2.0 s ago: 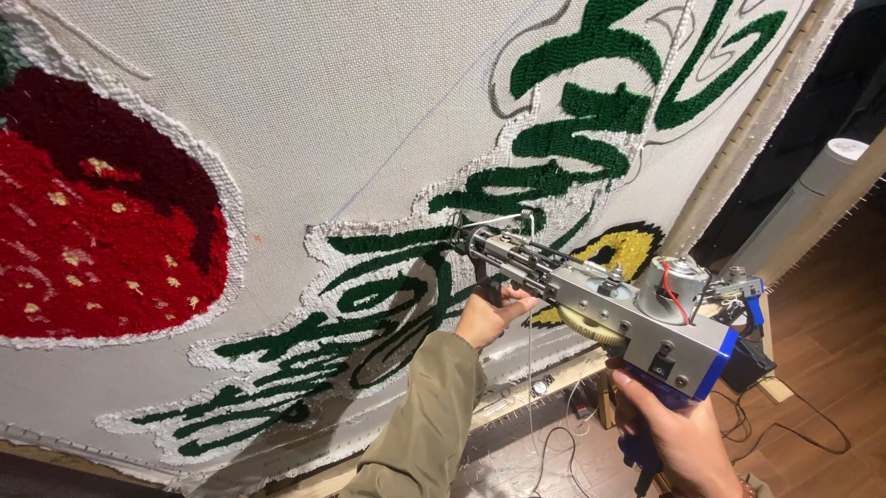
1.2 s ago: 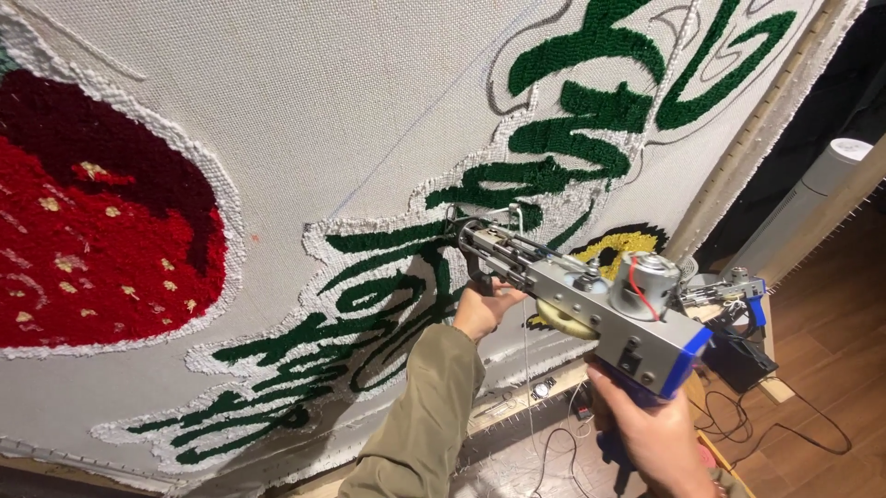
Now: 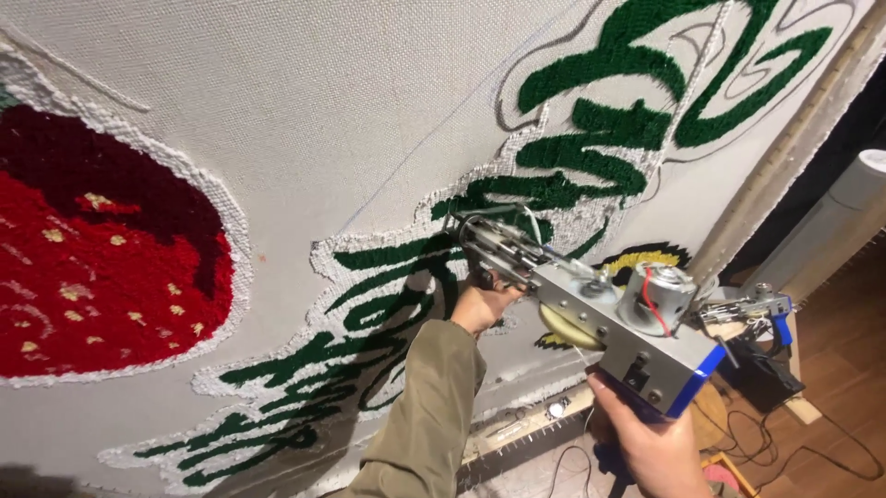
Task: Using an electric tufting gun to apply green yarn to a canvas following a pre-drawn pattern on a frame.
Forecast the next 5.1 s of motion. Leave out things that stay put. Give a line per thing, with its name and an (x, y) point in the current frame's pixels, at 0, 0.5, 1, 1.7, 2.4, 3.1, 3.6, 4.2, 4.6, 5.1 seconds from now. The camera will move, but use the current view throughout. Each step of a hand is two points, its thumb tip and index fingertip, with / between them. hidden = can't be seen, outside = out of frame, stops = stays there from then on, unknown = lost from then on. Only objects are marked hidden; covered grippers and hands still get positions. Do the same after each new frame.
silver and blue tufting gun: (598, 318) (653, 336) (694, 345) (697, 338) (710, 356) (684, 348) (653, 343) stops
left hand: (522, 288)/(519, 284) (562, 318)/(551, 324) (583, 319)/(582, 319) (570, 339)/(570, 341) (593, 360)/(599, 344) (579, 354)/(576, 332) (557, 325)/(553, 324) stops
right hand: (592, 378)/(612, 362) (658, 410)/(668, 402) (694, 420)/(698, 428) (707, 419)/(707, 423) (733, 439)/(734, 428) (703, 430)/(710, 434) (663, 416)/(673, 439) (656, 411)/(665, 432) stops

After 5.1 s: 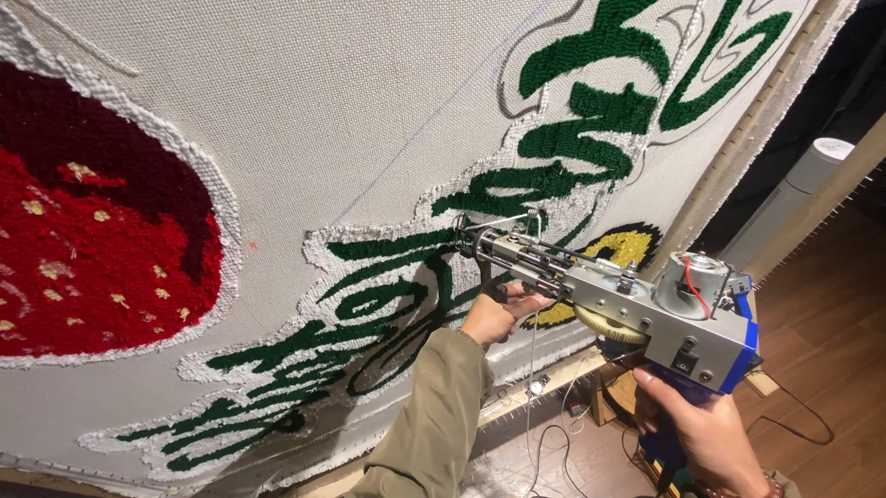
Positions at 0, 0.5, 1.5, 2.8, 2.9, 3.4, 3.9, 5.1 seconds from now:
silver and blue tufting gun: (630, 307) (597, 302) (589, 290) (572, 314) (534, 318) (422, 373) (414, 376) (430, 409)
left hand: (541, 298)/(532, 298) (519, 282)/(503, 284) (520, 263)/(523, 258) (463, 328)/(467, 329) (438, 341)/(443, 343) (343, 408)/(357, 419) (340, 429)/(341, 436) (360, 460)/(357, 445)
right hand: (638, 371)/(647, 393) (598, 368)/(600, 367) (590, 352)/(600, 336) (648, 349)/(611, 350) (644, 308)/(575, 296) (462, 240)/(462, 235) (469, 235)/(468, 238) (469, 228)/(466, 228)

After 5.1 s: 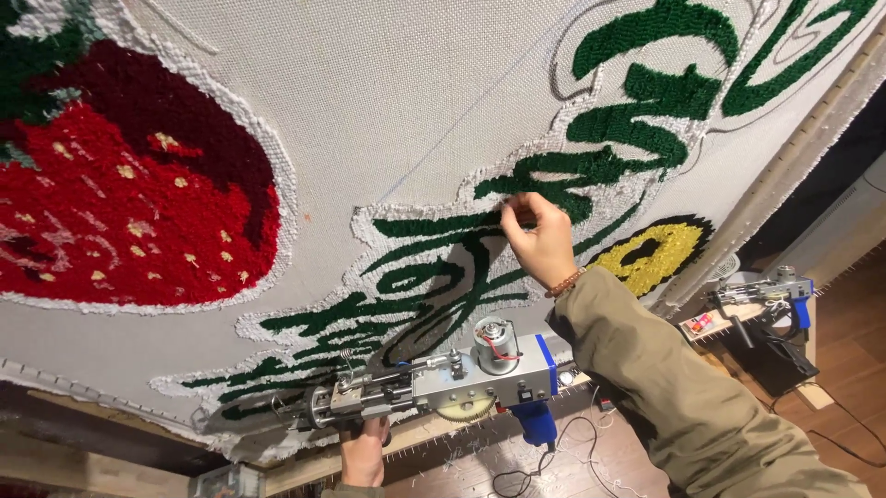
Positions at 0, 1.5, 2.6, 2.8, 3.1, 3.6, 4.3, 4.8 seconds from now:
silver and blue tufting gun: (457, 386) (507, 392) (524, 453) (506, 481) outside outside outside outside
left hand: (388, 427)/(386, 413) (432, 419)/(439, 433) (479, 465)/(470, 477) (459, 493)/(461, 486) outside outside outside outside
right hand: (506, 209)/(502, 209) (566, 325)/(545, 352) (559, 487)/(567, 479) outside/(547, 479) outside outside outside outside

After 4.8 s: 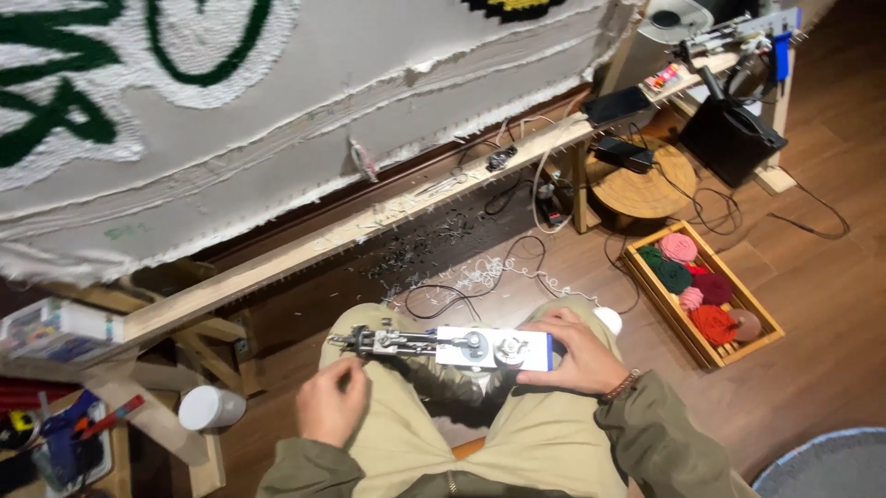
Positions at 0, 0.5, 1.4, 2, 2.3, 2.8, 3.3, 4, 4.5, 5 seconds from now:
silver and blue tufting gun: (457, 346) (448, 327) stops
white yarn strand: (537, 277) (537, 277) (537, 277) (536, 262) (541, 267) (539, 264) (526, 216) (524, 203) (505, 209) (495, 197)
left hand: (354, 368)/(364, 363) (419, 256)/(420, 260) (463, 242)/(459, 250) (469, 242)/(467, 247) (470, 243)/(467, 248) (461, 248)/(461, 254) (506, 239)/(509, 229) (427, 123)/(440, 138) (332, 109)/(348, 132) (391, 152)/(403, 171)
right hand: (521, 382)/(518, 332) (553, 298)/(536, 292) (541, 280)/(547, 277) (527, 263)/(535, 268) (543, 267)/(543, 263) (534, 267)/(542, 265) (538, 219)/(528, 217) (640, 264)/(642, 279) (703, 132)/(670, 154) (582, 84)/(580, 86)

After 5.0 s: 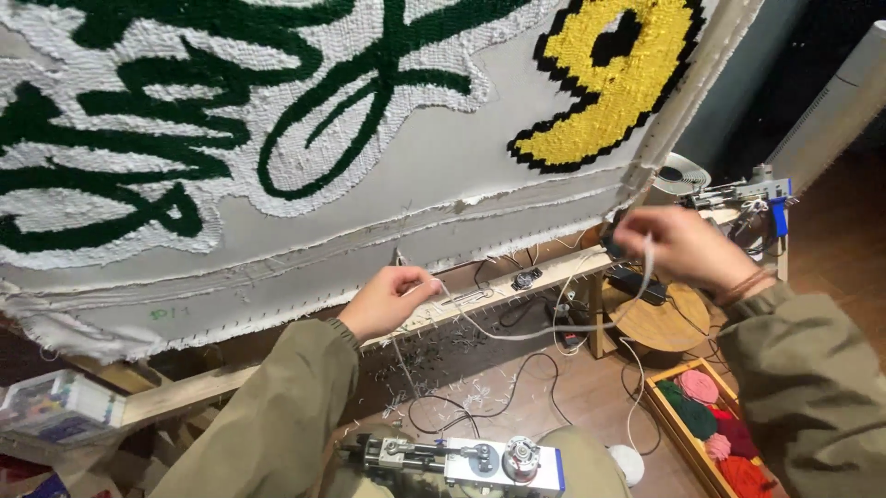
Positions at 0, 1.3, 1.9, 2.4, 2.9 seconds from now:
white yarn strand: (533, 333) (417, 323) (468, 320) (442, 327) (503, 316)
left hand: (440, 281)/(447, 298) (411, 319)/(419, 328) (337, 369)/(336, 382) (450, 341)/(457, 308) (381, 347)/(390, 359)
right hand: (616, 242)/(613, 241) (421, 335)/(415, 328) (596, 279)/(587, 286) (444, 320)/(445, 342) (615, 287)/(611, 301)

